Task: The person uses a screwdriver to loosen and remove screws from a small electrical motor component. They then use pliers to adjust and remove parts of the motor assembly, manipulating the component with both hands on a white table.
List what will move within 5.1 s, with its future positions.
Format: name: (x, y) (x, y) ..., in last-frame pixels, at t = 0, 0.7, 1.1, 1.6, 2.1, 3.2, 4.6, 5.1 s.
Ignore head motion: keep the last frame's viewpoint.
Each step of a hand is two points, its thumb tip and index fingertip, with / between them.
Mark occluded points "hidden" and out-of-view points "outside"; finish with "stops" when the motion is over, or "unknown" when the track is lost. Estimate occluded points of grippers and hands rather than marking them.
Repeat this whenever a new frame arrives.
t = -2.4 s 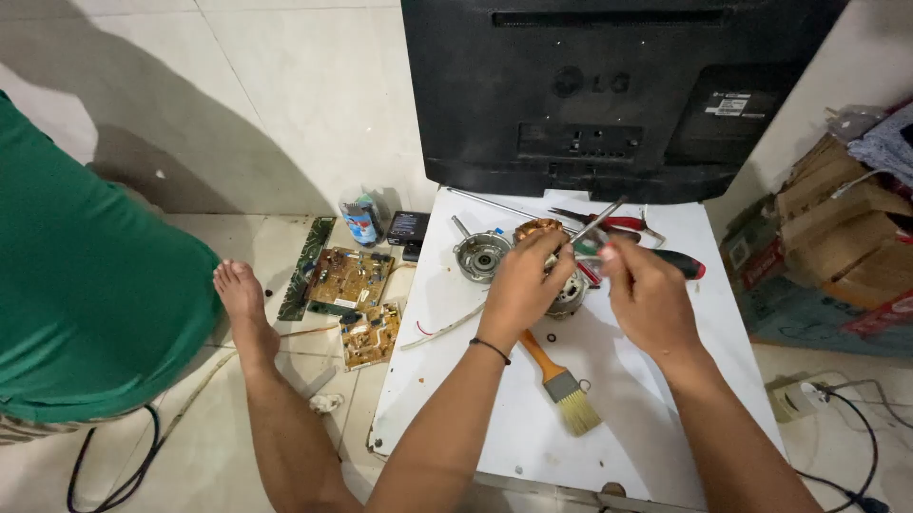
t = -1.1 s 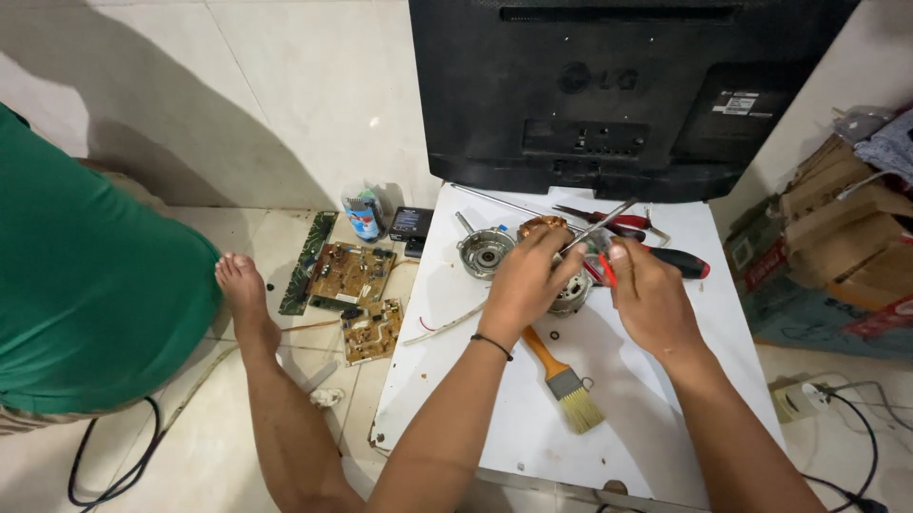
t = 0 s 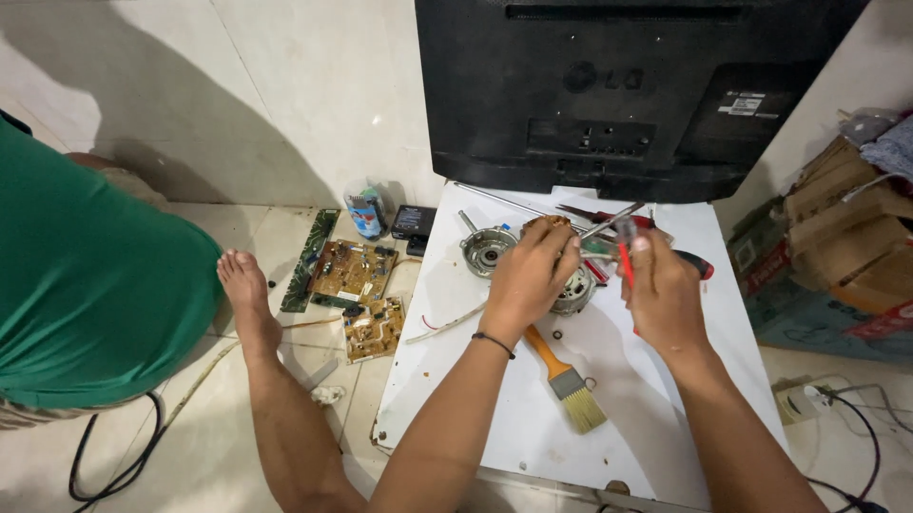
red utility knife: (626, 264) (617, 273) (623, 265) (645, 262) (640, 234) (651, 265) (649, 244) (643, 250)
left hand: (579, 241)/(570, 241) (577, 235)/(572, 234) (580, 234)/(573, 235) (577, 231)/(568, 233) (574, 243)/(566, 238) (579, 244)/(577, 236) (597, 259)/(582, 237) (579, 237)/(575, 239)
right hand: (640, 238)/(620, 270) (629, 244)/(610, 278) (633, 240)/(617, 277) (668, 228)/(637, 245) (645, 232)/(636, 200) (681, 222)/(639, 215) (644, 239)/(633, 216) (633, 243)/(622, 221)

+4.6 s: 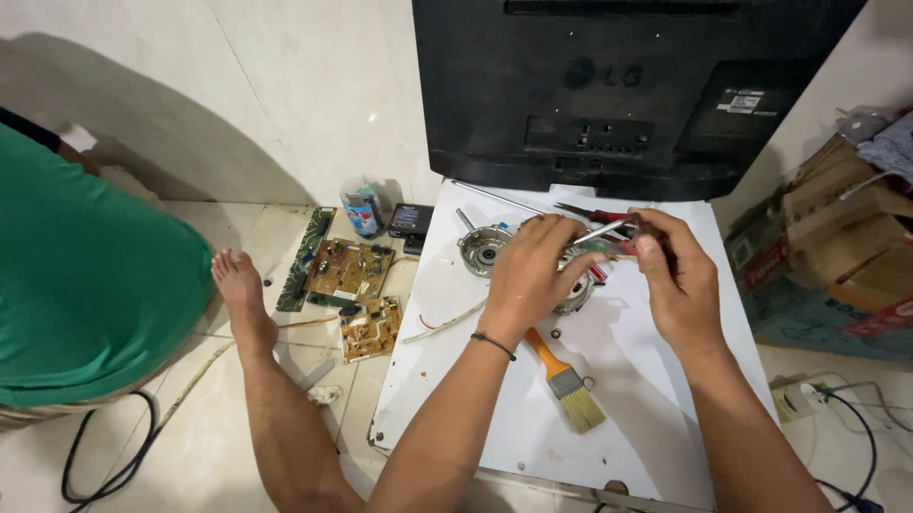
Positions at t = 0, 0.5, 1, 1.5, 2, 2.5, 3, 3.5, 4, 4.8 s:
red utility knife: (651, 242) (644, 248) (652, 246) (644, 244) (644, 253) (645, 251) (643, 247) (640, 251) stops
left hand: (598, 257)/(582, 235) (580, 235)/(576, 237) (596, 236)/(590, 235) (597, 247)/(590, 238) (583, 235)/(581, 236) (595, 244)/(587, 231) (601, 245)/(588, 228) (596, 249)/(597, 239) (602, 256)/(586, 230) (592, 248)/(595, 236)
right hand: (646, 237)/(634, 214) (635, 241)/(623, 219) (649, 241)/(635, 219) (643, 244)/(628, 216) (627, 248)/(617, 218) (631, 248)/(622, 219) (634, 253)/(625, 216) (626, 251)/(614, 219) (622, 254)/(613, 227) (621, 256)/(609, 227)

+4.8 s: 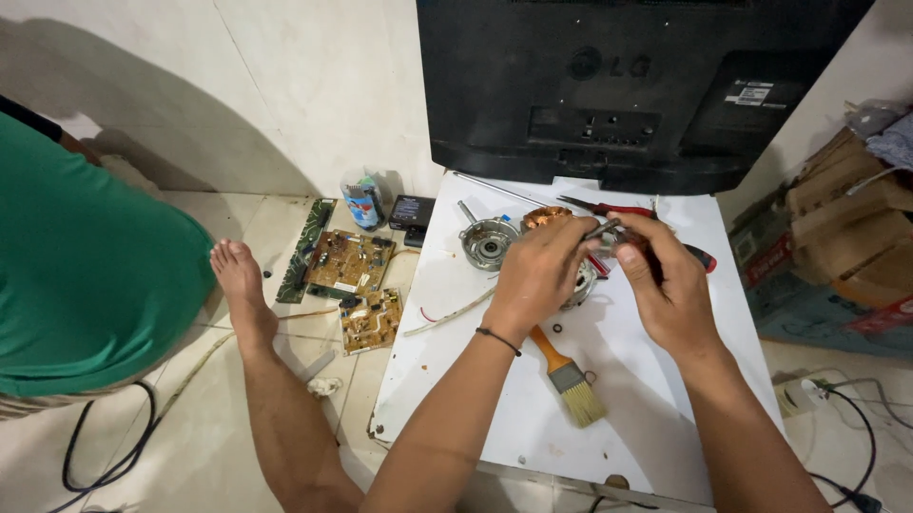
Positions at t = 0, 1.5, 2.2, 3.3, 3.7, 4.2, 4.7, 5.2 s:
metal motor rotor with shaft: (595, 232) (598, 230) (596, 232) (595, 228) (594, 231) (553, 207) (536, 215) (515, 224)
red utility knife: (638, 245) (635, 240) (640, 239) (634, 241) (634, 242) (648, 250) (636, 235) (634, 290)
left hand: (594, 239)/(597, 227) (584, 234)/(597, 223) (605, 244)/(605, 215) (579, 230)/(596, 222) (593, 241)/(597, 230) (546, 208)/(562, 197) (528, 203)/(552, 198) (503, 198)/(530, 192)
right hand: (624, 248)/(612, 218) (624, 243)/(611, 215) (627, 244)/(618, 213) (623, 245)/(614, 220) (618, 247)/(611, 221) (617, 245)/(642, 226) (635, 235)/(640, 241) (615, 263)/(613, 246)

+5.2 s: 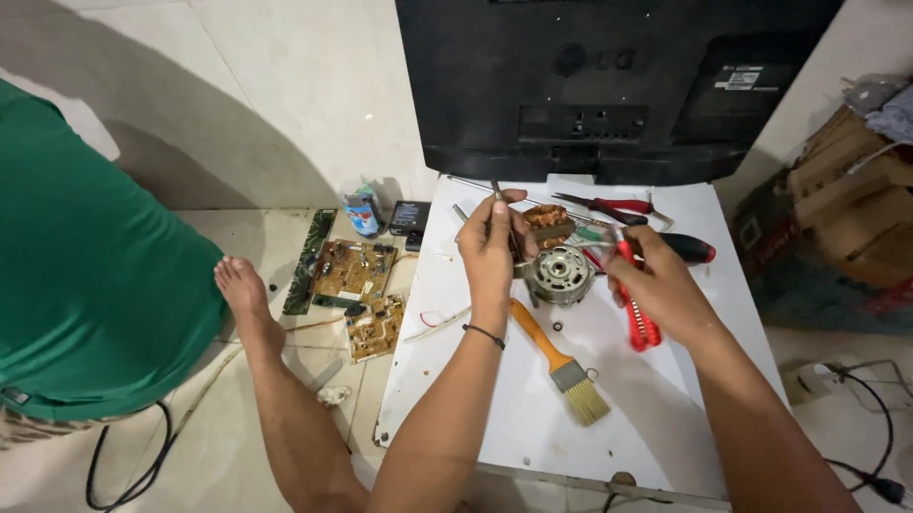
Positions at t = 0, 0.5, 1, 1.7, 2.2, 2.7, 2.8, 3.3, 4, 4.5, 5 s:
metal motor rotor with shaft: (509, 228) (515, 240) (553, 230) (540, 219) (546, 224) (561, 241) (563, 239) (572, 234) stops
red utility knife: (632, 288) (603, 278) (614, 262) (627, 233) (601, 246) (592, 255) (592, 254) (597, 249) (591, 248) (596, 250) (604, 251)
left hand: (496, 203)/(523, 195) (479, 204)/(502, 189) (530, 200)/(514, 168) (532, 206)/(541, 185) (544, 206)/(528, 188) (541, 207)/(574, 210) (542, 210)/(572, 210) (551, 219)/(583, 207) (551, 217)/(573, 220) (555, 223)/(579, 210) (556, 221)/(579, 207)
right hand: (611, 262)/(609, 246) (568, 294)/(566, 282) (574, 274)/(582, 279) (618, 240)/(609, 211) (589, 252)/(585, 235) (592, 251)/(582, 234) (594, 249)/(584, 233) (595, 250)/(589, 232) (593, 252)/(588, 249) (600, 254)/(596, 236) (602, 255)/(597, 246)

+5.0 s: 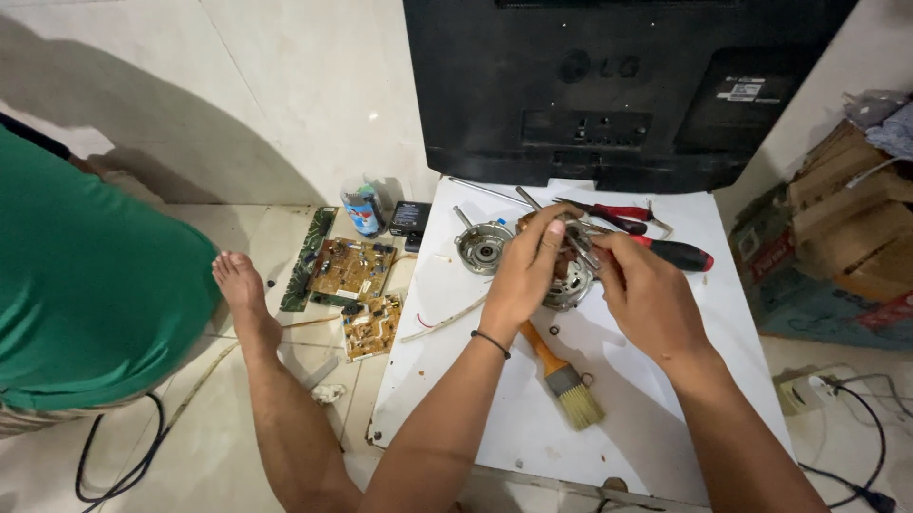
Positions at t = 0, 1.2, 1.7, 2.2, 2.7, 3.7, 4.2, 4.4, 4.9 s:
metal motor rotor with shaft: (569, 235) (558, 222) (568, 238) (561, 234) (560, 235) (564, 245) (562, 229) (560, 234) (547, 228)
red utility knife: (603, 254) (615, 281) (605, 281) (604, 285) (609, 281) (617, 284) (630, 297) (626, 291) (621, 254)
left hand: (557, 222)/(581, 209) (548, 215)/(574, 198) (559, 233)/(591, 231) (551, 223)/(585, 224) (562, 220)/(580, 216) (575, 231)/(567, 229) (592, 241)/(552, 219) (589, 240)/(549, 227) (585, 226)/(530, 220)
right hand: (602, 258)/(597, 249) (619, 241)/(602, 235) (580, 273)/(579, 291) (580, 276)/(579, 292) (580, 269)/(581, 290) (577, 293)/(588, 280) (626, 239)/(609, 255) (630, 232)/(614, 241) (590, 248)/(605, 209)

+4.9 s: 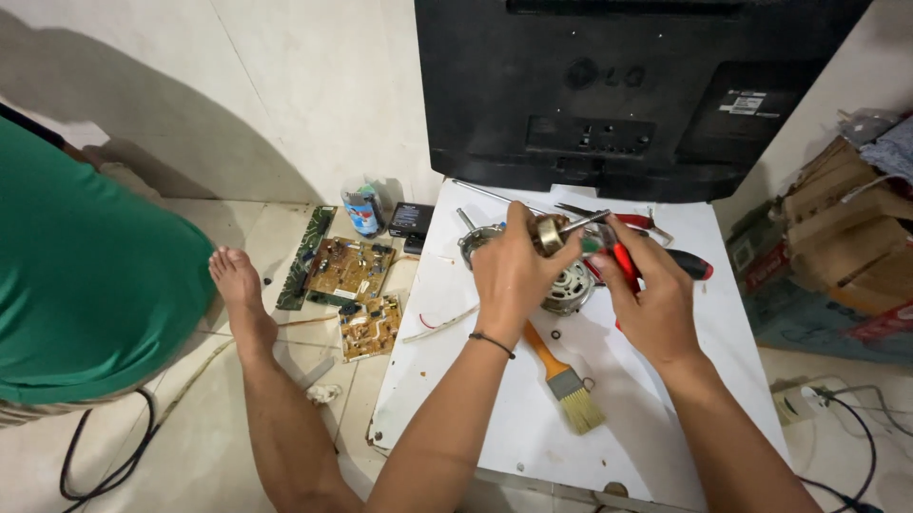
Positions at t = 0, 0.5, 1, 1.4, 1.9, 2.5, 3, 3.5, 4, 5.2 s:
metal motor rotor with shaft: (549, 235) (554, 240) (558, 239) (558, 246) (568, 241) (565, 245) (562, 247) (562, 240) (551, 235) (552, 244)
left hand: (588, 234)/(532, 226) (590, 241)/(538, 232) (589, 239)/(556, 212) (592, 249)/(566, 226) (586, 248)/(568, 221) (591, 264)/(566, 226) (586, 264)/(564, 221) (574, 248)/(558, 250) (578, 239)/(567, 227) (574, 247)/(563, 235)

